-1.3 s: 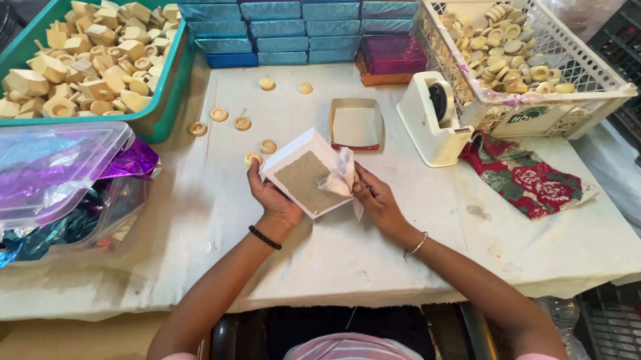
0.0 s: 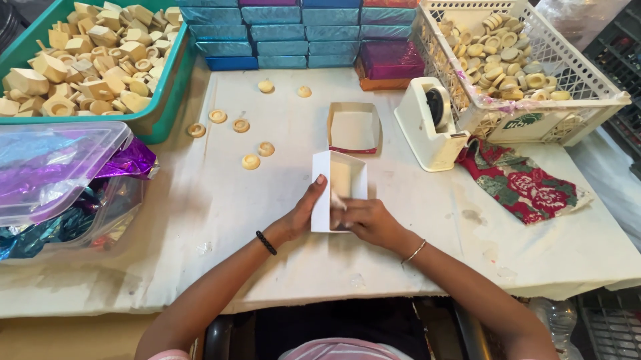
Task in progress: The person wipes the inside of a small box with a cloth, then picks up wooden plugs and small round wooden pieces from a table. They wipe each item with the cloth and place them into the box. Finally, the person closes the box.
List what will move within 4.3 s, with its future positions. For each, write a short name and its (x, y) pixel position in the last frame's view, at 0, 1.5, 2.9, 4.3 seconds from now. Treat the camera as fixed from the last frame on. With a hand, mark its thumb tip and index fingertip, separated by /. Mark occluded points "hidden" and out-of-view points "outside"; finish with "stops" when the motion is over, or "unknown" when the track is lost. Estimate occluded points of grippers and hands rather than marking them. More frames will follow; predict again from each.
white cardboard box base: (340, 192) (345, 215) (332, 189) (341, 203)
small pale pink cloth: (339, 205) (336, 222) (337, 203) (334, 223)
left hand: (320, 177)/(343, 197) (330, 184)/(352, 200) (303, 170)/(328, 153) (317, 175)/(340, 192)
right hand: (350, 223)/(335, 218) (342, 227)/(344, 225) (346, 217)/(332, 208) (351, 234)/(339, 233)

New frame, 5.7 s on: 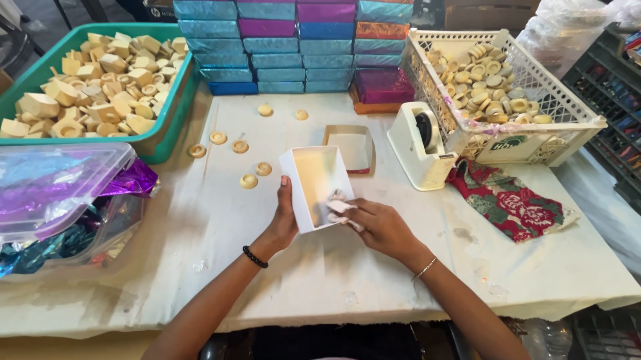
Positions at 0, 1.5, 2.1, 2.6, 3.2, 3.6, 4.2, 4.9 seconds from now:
white cardboard box base: (317, 188) (398, 132) (424, 123) (383, 145) (374, 171) stops
floral printed box lid with pink sides: (350, 149) (350, 149) (338, 173) (349, 232) (345, 233) (346, 241) (353, 233) (336, 223)
small pale pink cloth: (340, 208) (407, 173) (419, 173) (393, 179) (333, 237) (331, 237) (359, 207) (345, 233)
left hand: (283, 179)/(310, 176) (322, 206)/(334, 173) (333, 206)/(334, 202) (354, 250)/(357, 227) (320, 201)/(325, 198) (331, 208)/(336, 205) (324, 203)/(327, 203) (310, 191)/(312, 190)
right hand: (350, 224)/(340, 214) (397, 180)/(404, 165) (405, 178)/(421, 170) (389, 189)/(390, 176) (355, 247)/(341, 247) (341, 260)/(330, 249) (360, 227)/(361, 224) (354, 251)/(351, 247)

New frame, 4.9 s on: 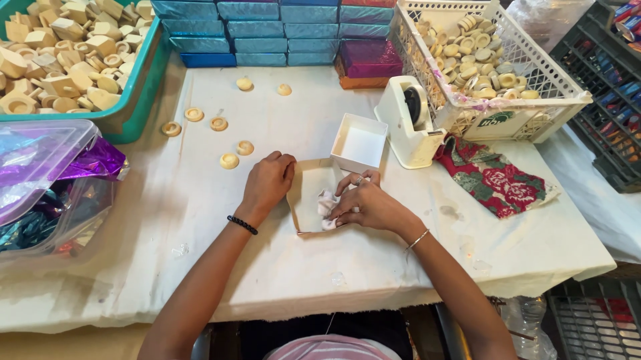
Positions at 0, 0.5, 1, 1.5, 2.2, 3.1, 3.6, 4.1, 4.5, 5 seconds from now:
floral printed box lid with pink sides: (319, 197) (325, 200) (324, 207) (324, 212) (326, 215) (307, 172) (302, 167) (334, 160) (344, 173) (318, 196)
small pale pink cloth: (329, 207) (331, 186) (322, 207) (300, 221) (321, 194) (353, 175) (353, 176) (344, 179) (380, 160) (364, 173)
left hand: (292, 165)/(294, 163) (300, 170)/(303, 166) (301, 180)/(312, 168) (310, 178)/(314, 172) (315, 185)/(311, 177) (304, 180)/(299, 167) (305, 210)/(308, 193) (329, 199)/(335, 184) (327, 203)/(339, 182) (292, 157)/(304, 145)
right hand: (337, 225)/(334, 221) (334, 198)/(333, 192) (323, 221)/(314, 203) (322, 253)/(307, 240) (327, 219)/(323, 196) (351, 175)/(357, 164) (352, 175)/(358, 166) (341, 193)/(339, 181) (376, 160)/(380, 149) (373, 166)/(375, 159)

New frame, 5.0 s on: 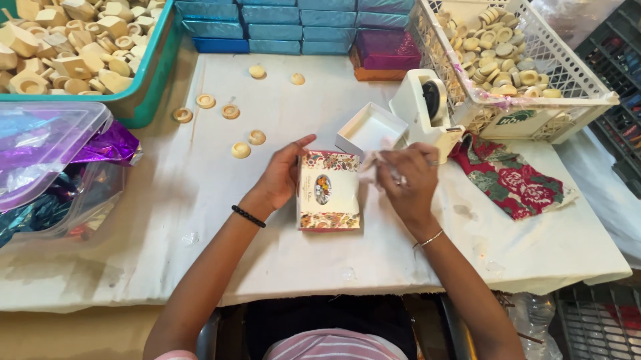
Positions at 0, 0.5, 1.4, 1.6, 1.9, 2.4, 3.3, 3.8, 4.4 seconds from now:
floral printed box lid with pink sides: (329, 190) (318, 185) (328, 197) (331, 204) stops
small pale pink cloth: (378, 167) (332, 191) (356, 178) (351, 178) (325, 217) (347, 177) (340, 180) (342, 196) (335, 201)
left hand: (303, 149)/(316, 138) (306, 167)/(302, 143) (320, 179)/(330, 149) (321, 180)/(340, 152) (325, 176)/(337, 151) (324, 175)/(339, 157) (321, 177)/(333, 146) (325, 176)/(333, 144) (321, 179)/(334, 150)
right hand: (386, 160)/(390, 153) (335, 203)/(330, 191) (355, 179)/(351, 169) (357, 178)/(354, 168) (335, 228)/(324, 223) (353, 179)/(350, 171) (346, 200)/(336, 189) (358, 210)/(344, 206) (350, 219)/(340, 215)

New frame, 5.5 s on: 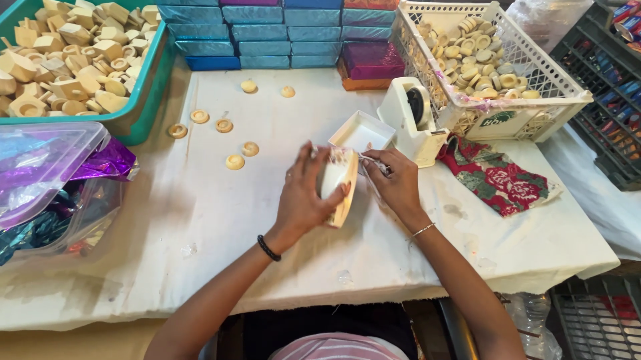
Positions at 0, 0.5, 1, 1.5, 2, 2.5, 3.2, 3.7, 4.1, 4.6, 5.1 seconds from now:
floral printed box lid with pink sides: (337, 185) (332, 175) (338, 168) (342, 170) (347, 165) (337, 174) (324, 173) (335, 170) (339, 167) (333, 167) (338, 166)
small pale pink cloth: (376, 167) (353, 215) (361, 207) (364, 198) (343, 198) (341, 190) (358, 208) (367, 196) (367, 196) (361, 200) (368, 194)
left hand: (343, 189)/(324, 148) (334, 182)/(315, 138) (344, 197)/(324, 143) (347, 207)/(326, 145) (332, 181)/(329, 154) (312, 178)/(315, 165) (299, 171)/(301, 155) (300, 155)/(322, 158) (312, 171)/(315, 159) (303, 168)/(305, 161) (302, 154)/(322, 162)
right hand: (366, 163)/(367, 154) (344, 202)/(332, 181) (349, 199)/(340, 190) (350, 207)/(345, 203) (330, 204)/(332, 182) (334, 195)/(329, 180) (340, 183)/(351, 159) (359, 166)/(357, 156) (361, 166)/(362, 159) (352, 172)/(356, 159) (361, 165)/(360, 159)

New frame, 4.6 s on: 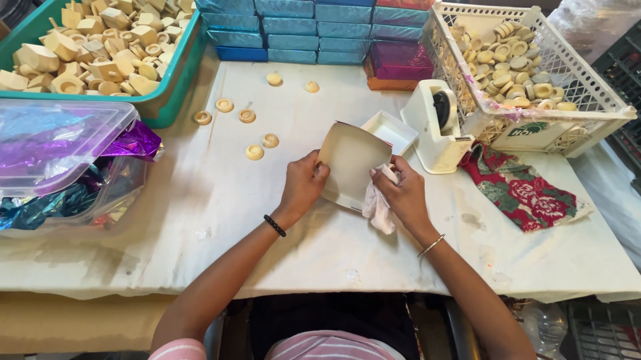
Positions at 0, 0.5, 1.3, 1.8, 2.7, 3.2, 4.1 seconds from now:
floral printed box lid with pink sides: (354, 166) (359, 165) (359, 167) (359, 165) (355, 166) (355, 166) (367, 179)
left hand: (324, 165)/(327, 158) (325, 150)/(343, 160) (335, 157)/(340, 150) (329, 162)/(333, 151) (324, 163)/(324, 160) (325, 167)/(327, 146) (355, 186)/(365, 153)
right hand: (373, 172)/(377, 160) (382, 166)/(382, 160) (380, 170)/(380, 161) (380, 169)/(380, 160) (375, 173)/(378, 163) (374, 173)/(378, 164) (380, 173)/(397, 160)

